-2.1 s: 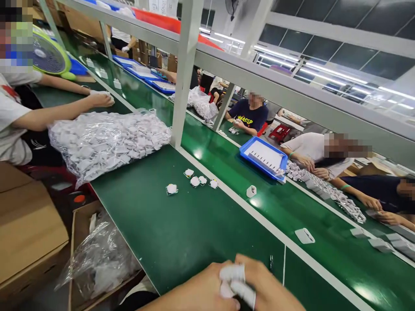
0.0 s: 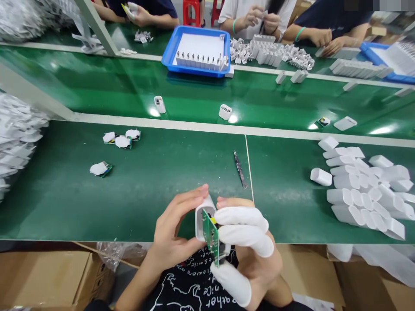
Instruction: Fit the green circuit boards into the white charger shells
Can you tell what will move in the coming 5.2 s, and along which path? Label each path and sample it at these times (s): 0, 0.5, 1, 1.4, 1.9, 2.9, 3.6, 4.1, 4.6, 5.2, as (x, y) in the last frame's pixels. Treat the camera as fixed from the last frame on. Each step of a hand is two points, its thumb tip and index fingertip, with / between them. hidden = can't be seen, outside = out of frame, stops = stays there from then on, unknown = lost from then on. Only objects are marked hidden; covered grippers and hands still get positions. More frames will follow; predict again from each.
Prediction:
white charger shell: (204, 219) (201, 220) (193, 222) (203, 215) (206, 201) hidden hidden (197, 189) (217, 115) (190, 114)
green circuit board: (211, 235) (208, 235) (209, 235) (210, 220) (206, 206) hidden hidden hidden hidden hidden
white charger shell: (321, 177) (321, 177) (321, 177) (321, 177) (321, 177) (321, 177) (321, 177) (321, 177) (321, 177) (381, 166)
left hand: (208, 230)/(203, 201) (208, 230)/(204, 202) (206, 229)/(207, 206) (207, 219)/(207, 199) (204, 208)/(203, 193) unknown
right hand: (217, 261)/(220, 239) (210, 255)/(211, 234) (207, 258)/(211, 239) (209, 242)/(219, 189) (215, 209)/(207, 199) unknown

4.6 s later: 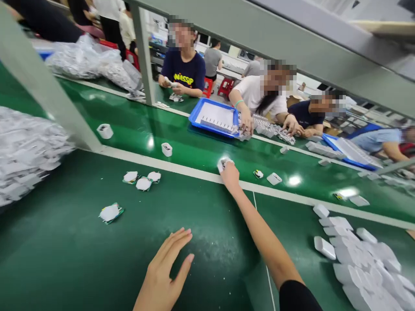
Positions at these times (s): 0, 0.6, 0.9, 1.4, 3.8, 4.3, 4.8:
white charger shell: (224, 164) (200, 158) stops
white charger shell: (324, 248) (317, 242) (230, 251) (169, 263) outside outside outside
green circuit board: (258, 174) (258, 174) (258, 174) (242, 170) outside outside outside
left hand: (188, 254)/(192, 236) (243, 287)/(252, 268) (232, 264)/(230, 245) (192, 248)/(184, 246) outside outside outside
right hand: (218, 166)/(222, 162) (300, 232)/(298, 231) (239, 237)/(234, 235) (236, 168)/(235, 165) outside unknown

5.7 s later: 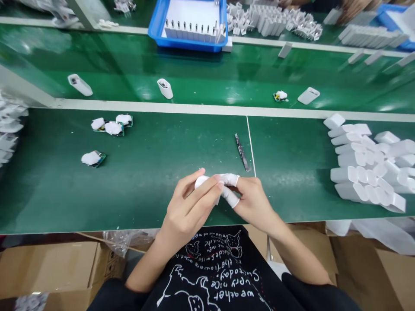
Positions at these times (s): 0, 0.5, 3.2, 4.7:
white charger shell: (206, 187) hidden (29, 29) (29, 29)
white charger shell: (334, 121) (334, 121) hidden (200, 177)
green circuit board: (280, 96) (280, 96) (216, 85) (217, 151)
left hand: (213, 193)/(225, 184) (214, 195)/(209, 173) unknown
right hand: (218, 184)/(206, 181) (216, 193)/(219, 182) (209, 98)/(210, 92) (220, 156)/(214, 154)

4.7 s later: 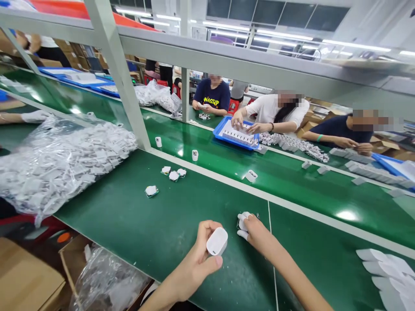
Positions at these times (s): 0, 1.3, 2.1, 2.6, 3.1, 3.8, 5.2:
white charger shell: (217, 241) (237, 283) (241, 270) (244, 276) (234, 275) (234, 278) (231, 279)
green circuit board: (243, 222) (249, 295) (242, 274) (244, 281) (235, 279) (236, 282) (233, 284)
left hand: (222, 252)/(218, 232) (237, 297)/(245, 265) (235, 280)/(248, 260) (235, 282)/(247, 267) (235, 274)/(225, 269) (237, 267)/(236, 277) (221, 273)/(237, 277)
right hand: (242, 227)/(236, 223) outside/(256, 292) (240, 283)/(242, 248) (238, 299)/(258, 268) (237, 293)/(240, 269) (247, 281)/(242, 275) (242, 279)/(234, 275)

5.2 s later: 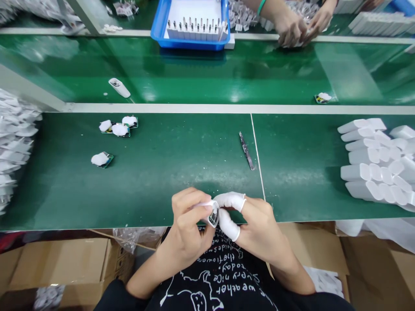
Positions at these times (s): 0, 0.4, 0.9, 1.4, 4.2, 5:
white charger shell: (211, 213) (213, 222) (207, 211) (250, 214) (145, 56) (145, 56)
green circuit board: (213, 216) (215, 225) (208, 210) hidden hidden hidden
white charger shell: hidden hidden hidden hidden (191, 169) (199, 185)
green circuit board: (322, 98) (322, 98) (322, 98) (322, 98) (249, 94) (251, 118)
left hand: (203, 208)/(213, 212) (206, 214)/(213, 218) (214, 205)/(206, 198) (233, 210)/(229, 190) (202, 169)/(193, 155) (203, 195)/(195, 164)
right hand: (223, 207)/(213, 209) (224, 209)/(216, 216) (220, 207)/(212, 200) (244, 203)/(240, 191) (242, 96)/(244, 90) (242, 120)/(243, 118)

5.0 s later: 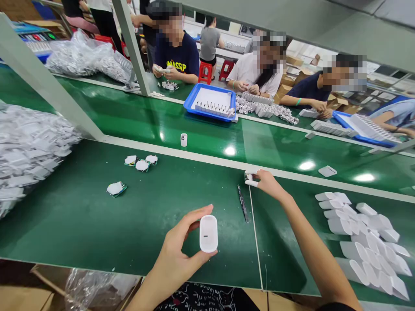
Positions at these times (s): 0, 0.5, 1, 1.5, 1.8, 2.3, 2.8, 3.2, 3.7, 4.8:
white charger shell: (208, 233) (216, 257) (213, 264) (212, 266) (215, 262) (221, 255) (218, 248) (216, 246) (209, 246) (202, 254)
green circuit board: (249, 177) (245, 274) (239, 277) (238, 275) (237, 268) (229, 261) (229, 258) (228, 253) (222, 250) (220, 256)
left hand: (210, 243)/(208, 212) (213, 260)/(218, 234) (215, 270)/(220, 239) (213, 267)/(220, 241) (210, 261)/(221, 238) (216, 255)/(223, 241) (215, 250)/(217, 241) (212, 245)/(213, 240) (210, 247)/(202, 239) (201, 245)/(202, 266)
right hand: (242, 177)/(242, 175) outside/(252, 264) outside/(228, 273) (220, 309)/(223, 274) (209, 306)/(223, 257) (218, 264)/(222, 233) (219, 268)/(226, 243) (219, 257)/(218, 235) (210, 261)/(213, 244) (218, 251)/(210, 250)

